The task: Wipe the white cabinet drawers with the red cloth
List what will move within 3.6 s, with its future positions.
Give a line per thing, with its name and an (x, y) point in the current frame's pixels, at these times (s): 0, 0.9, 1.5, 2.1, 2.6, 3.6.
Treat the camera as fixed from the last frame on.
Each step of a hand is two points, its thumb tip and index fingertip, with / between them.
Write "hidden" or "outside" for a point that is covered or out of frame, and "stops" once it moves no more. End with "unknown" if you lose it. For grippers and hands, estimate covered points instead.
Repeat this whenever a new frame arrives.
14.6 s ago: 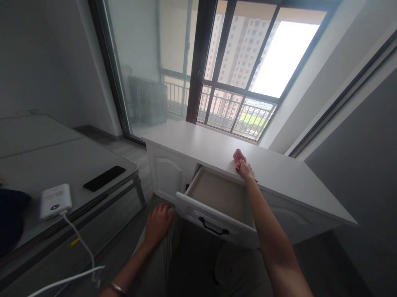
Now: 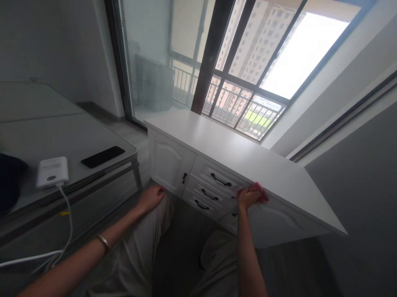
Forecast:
red cloth: (259, 192) (200, 174) (236, 190) (241, 202) (231, 219) (241, 239)
left hand: (164, 191)/(167, 192) (163, 191)/(164, 192) (163, 190)/(164, 192) (161, 190)/(162, 192) (163, 191)/(164, 193) (202, 198)/(202, 193)
right hand: (246, 185)/(255, 182) (198, 179)/(197, 176) (232, 195)/(232, 192) (246, 198)/(248, 197) (235, 213)/(234, 217) (253, 242)/(251, 235)

